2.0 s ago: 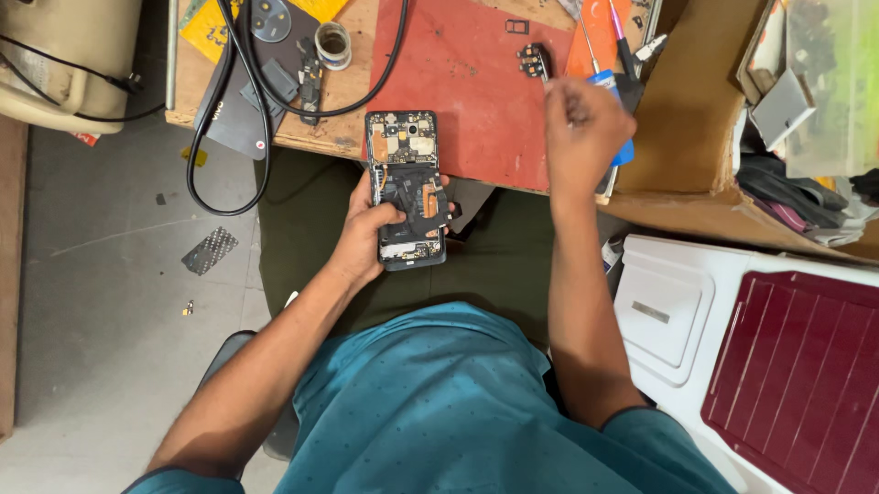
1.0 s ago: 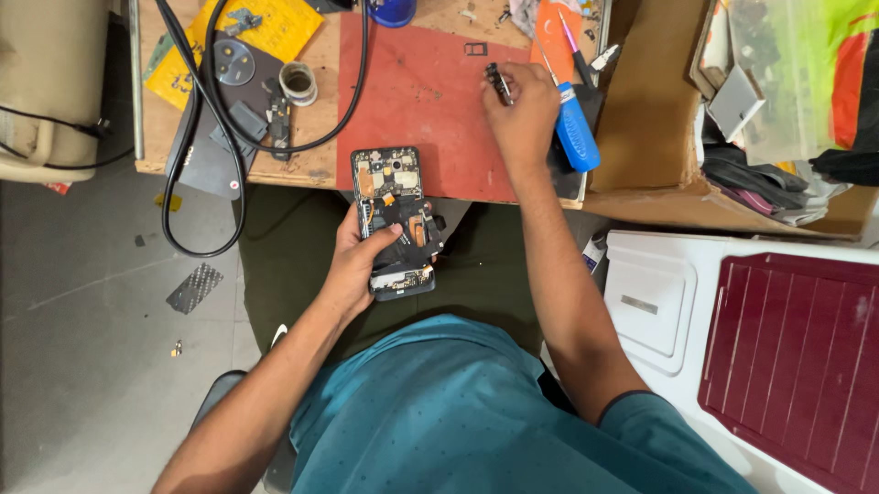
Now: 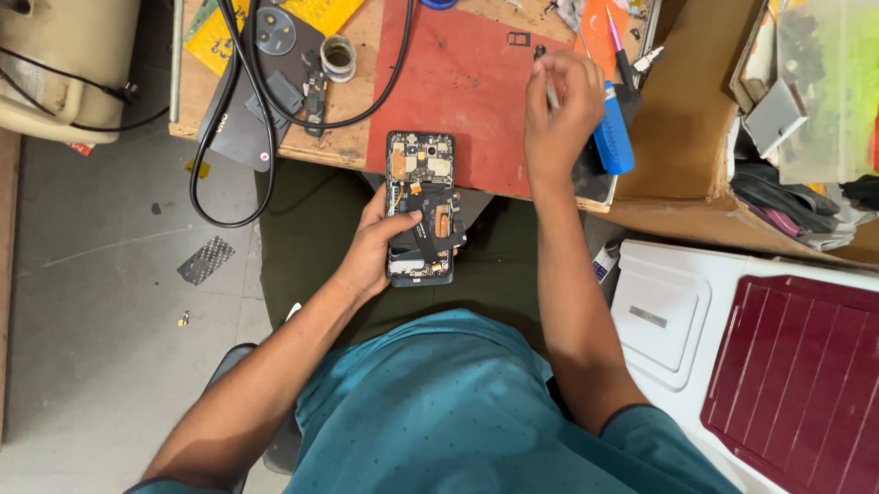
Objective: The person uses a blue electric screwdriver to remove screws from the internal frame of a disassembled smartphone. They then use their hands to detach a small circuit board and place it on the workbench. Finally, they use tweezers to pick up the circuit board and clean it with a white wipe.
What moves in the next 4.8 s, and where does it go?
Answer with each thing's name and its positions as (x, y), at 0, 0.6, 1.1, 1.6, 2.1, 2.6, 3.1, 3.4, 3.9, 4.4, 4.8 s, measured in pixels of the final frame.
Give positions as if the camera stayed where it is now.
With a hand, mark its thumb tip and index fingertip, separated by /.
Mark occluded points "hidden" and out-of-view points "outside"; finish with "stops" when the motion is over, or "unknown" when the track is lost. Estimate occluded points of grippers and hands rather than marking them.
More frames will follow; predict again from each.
disassembled smartphone: (420, 209) (423, 207) (420, 207) (415, 204) (418, 207) (409, 199) (399, 190) (400, 188) (397, 174) (390, 167) (383, 166)
small black camera cover piece: (540, 55) (431, 177) (426, 177) (421, 169) (420, 169) (409, 160) (396, 150) (399, 151) (389, 138) (379, 129) (372, 132)
black SIM tray: (518, 38) (518, 38) (512, 57) hidden hidden hidden hidden hidden hidden hidden hidden
left hand: (419, 216)/(427, 178) (421, 215)/(428, 177) (417, 217)/(426, 175) (383, 182)/(413, 175) (425, 213)/(424, 178) (405, 194)/(412, 166) (385, 182)/(403, 159) (382, 177)/(402, 156) (388, 181)/(388, 142) (382, 181)/(382, 138) (375, 175)/(381, 138)
right hand: (536, 71)/(542, 69) (499, 134)/(497, 118) (515, 59)/(517, 55) (424, 217)/(425, 209) (481, 92)/(484, 75) (479, 92)/(483, 55) (469, 111)/(450, 85) (465, 118)/(425, 75) (485, 110)/(469, 83) (489, 107)/(482, 100) (476, 105)/(471, 101)

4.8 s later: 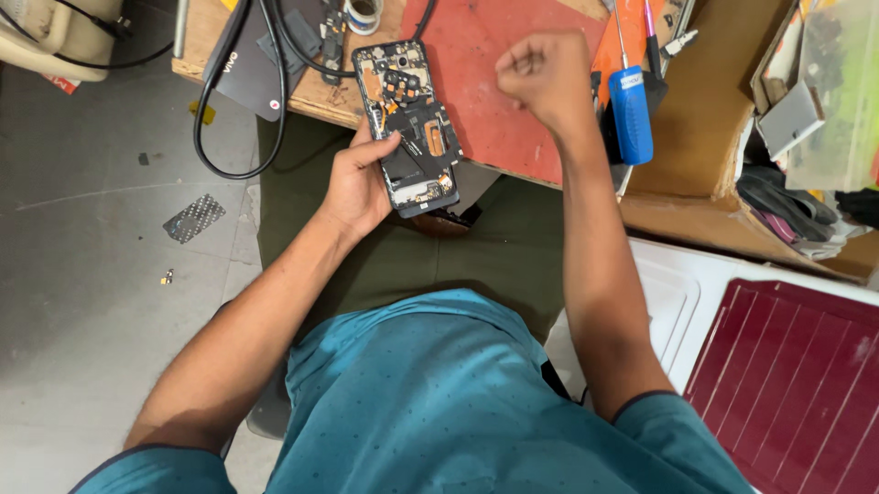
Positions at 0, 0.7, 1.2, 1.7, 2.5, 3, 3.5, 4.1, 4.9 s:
right hand: (505, 76)/(500, 71) (426, 203)/(412, 193) (512, 83)/(518, 65) (511, 83)/(517, 78) (422, 197)/(414, 187) (486, 73)/(485, 63) (481, 57)/(484, 57) (411, 195)/(418, 184) (546, 35)/(550, 35)

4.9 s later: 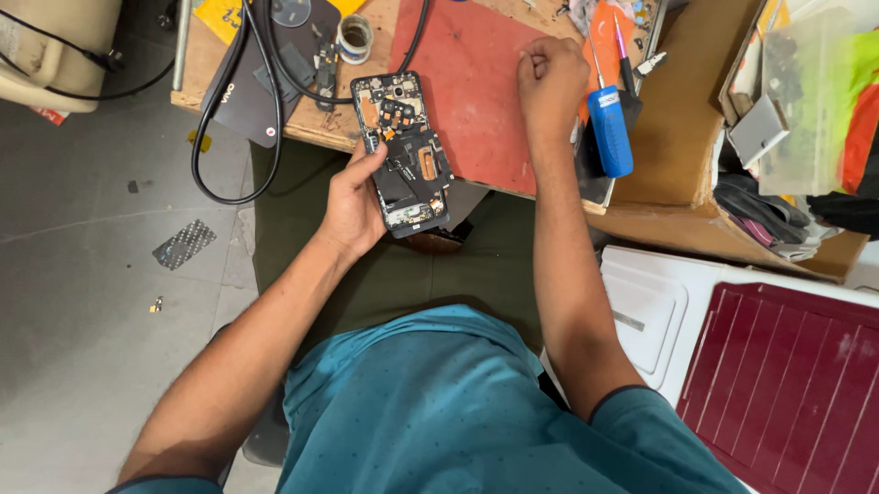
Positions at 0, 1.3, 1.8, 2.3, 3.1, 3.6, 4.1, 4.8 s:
disassembled smartphone: (400, 154) (413, 148) (404, 150) (404, 153) (415, 159) (534, 48) (539, 29) (545, 7)
small black camera cover piece: (398, 114) (403, 109) (401, 112) (399, 112) (407, 119) (509, 5) hidden hidden
narrow black speaker module: hidden (581, 111) (505, 160) (418, 217) (419, 220) (516, 143) (511, 115) (504, 81)
left hand: (382, 144)/(399, 117) (390, 143)/(405, 117) (386, 144)/(400, 118) (389, 145)/(401, 121) (403, 161)/(408, 130) (496, 52)/(492, 18) unknown
right hand: (527, 52)/(531, 52) (587, 113)/(578, 88) (525, 186)/(515, 189) (446, 219)/(430, 219) (434, 230)/(422, 220) (553, 134)/(545, 99) (548, 175)/(536, 161) (559, 99)/(540, 80)

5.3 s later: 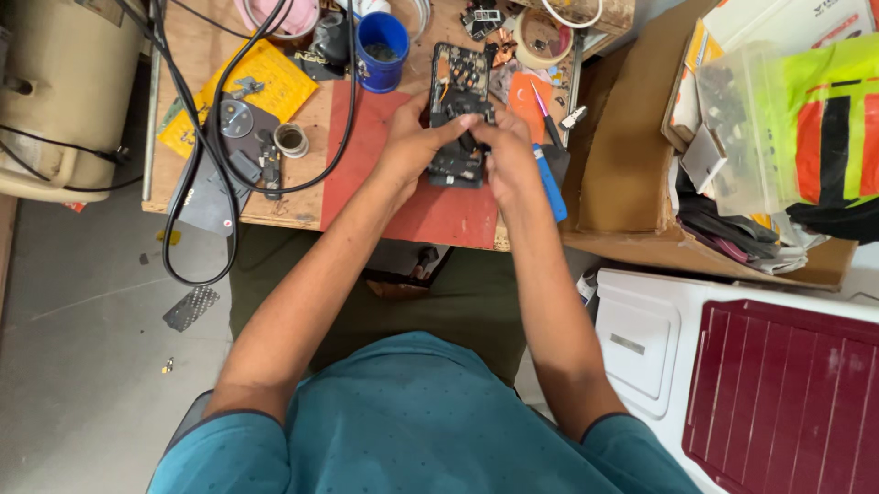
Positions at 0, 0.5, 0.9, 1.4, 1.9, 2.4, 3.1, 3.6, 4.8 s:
disassembled smartphone: (459, 115) (476, 49) (462, 39) (469, 49) (480, 63) stops
narrow black speaker module: (456, 172) (486, 92) (472, 74) (470, 82) (482, 82) stops
small white and black phone part: (573, 118) (573, 118) (573, 118) (573, 118) (580, 117) (568, 103) (578, 96) stops
small blue-grey circuit board: (247, 86) (247, 86) (247, 86) (247, 86) (247, 86) (247, 86) (280, 80) (287, 67) (481, 320)
left hand: (464, 121)/(455, 99) (445, 171)/(445, 153) (442, 175)/(441, 167) (440, 179)/(440, 172) (435, 179)/(437, 174) (434, 179)/(435, 174) (255, 80)/(254, 58) (271, 75)/(279, 68) (460, 317)/(441, 312)
right hand: (472, 121)/(466, 112) (486, 40)/(486, 27) (470, 25)/(484, 3) (496, 49)/(507, 39) (575, 120)/(593, 108) (576, 108)/(584, 95) (535, 179)/(538, 174) (532, 194)/(537, 188) (495, 337)/(500, 296)

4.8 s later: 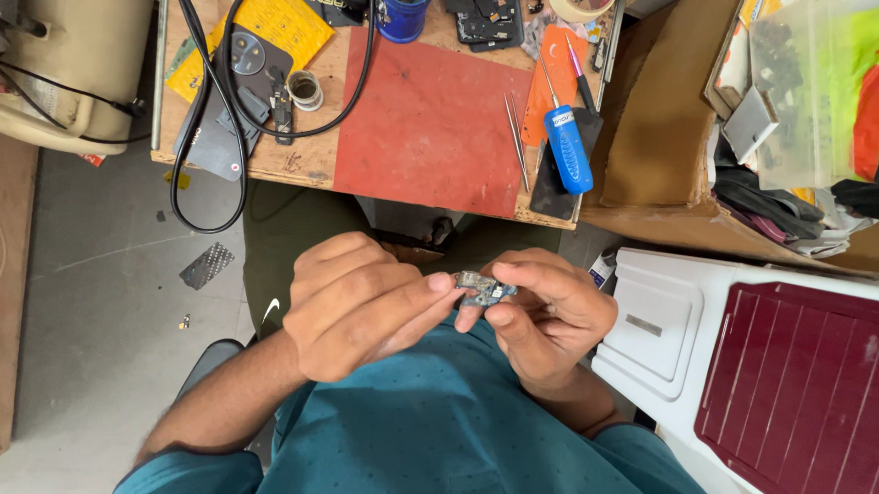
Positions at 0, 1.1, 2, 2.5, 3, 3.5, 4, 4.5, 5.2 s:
metal tweezers: (516, 143) (516, 143) (566, 161) (512, 140) (467, 120) (464, 123) (464, 123) (474, 113) (465, 120)
small blue-grey circuit board: (483, 290) (407, 162) (411, 151) stops
blue plastic jar: (401, 15) (401, 15) (401, 15) (435, 68) (433, 73) stops
left hand: (460, 285)/(438, 275) (407, 173)/(403, 162) (437, 61)/outside (440, 86)/(439, 30) (446, 93)/(437, 40) (451, 103)/(437, 42) (446, 97)/(437, 41) (433, 86)/(431, 46) (437, 93)/(436, 52)
right hand: (498, 308)/(505, 263) (546, 168)/(550, 160) (552, 178)/(551, 149) (499, 135)/(498, 121) (448, 104)/(453, 96) (446, 109)/(448, 103) (447, 110)/(446, 100) (463, 107)/(461, 100) (447, 110)/(446, 99)

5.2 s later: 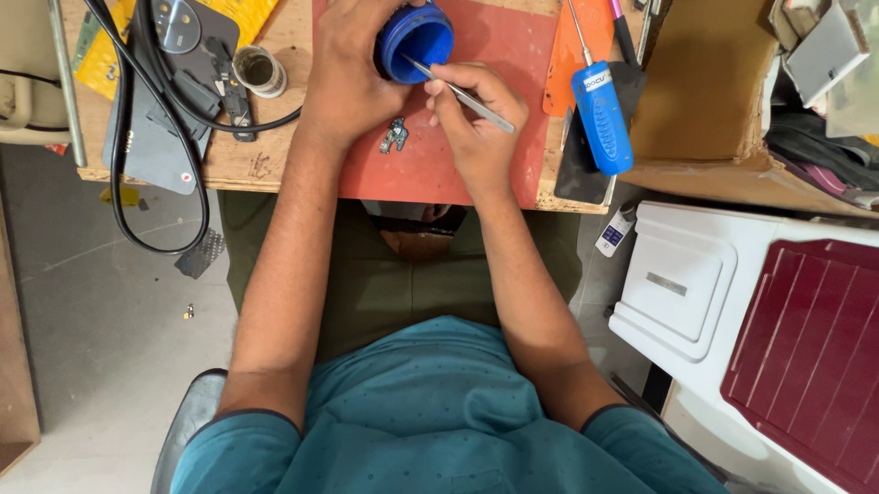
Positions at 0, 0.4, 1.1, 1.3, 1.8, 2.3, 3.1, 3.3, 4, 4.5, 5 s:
metal tweezers: (463, 96) (464, 91) (519, 151) (494, 188) (471, 195) (466, 195) (467, 194) (468, 192) (460, 195) (457, 200) (455, 200)
small blue-grey circuit board: (394, 134) (394, 134) (394, 134) (394, 134) (400, 147) stops
blue plastic jar: (413, 43) (409, 40) (404, 54) (402, 58) hidden hidden hidden hidden hidden hidden hidden
right hand: (437, 82)/(435, 68) (446, 80)/(443, 70) (513, 148)/(508, 139) (476, 182)/(478, 175) (450, 183)/(452, 182) (446, 181)/(447, 180) (447, 181)/(447, 178) (447, 182)/(447, 179) (441, 186)/(441, 180) (441, 192)/(436, 185) (438, 193)/(438, 185)

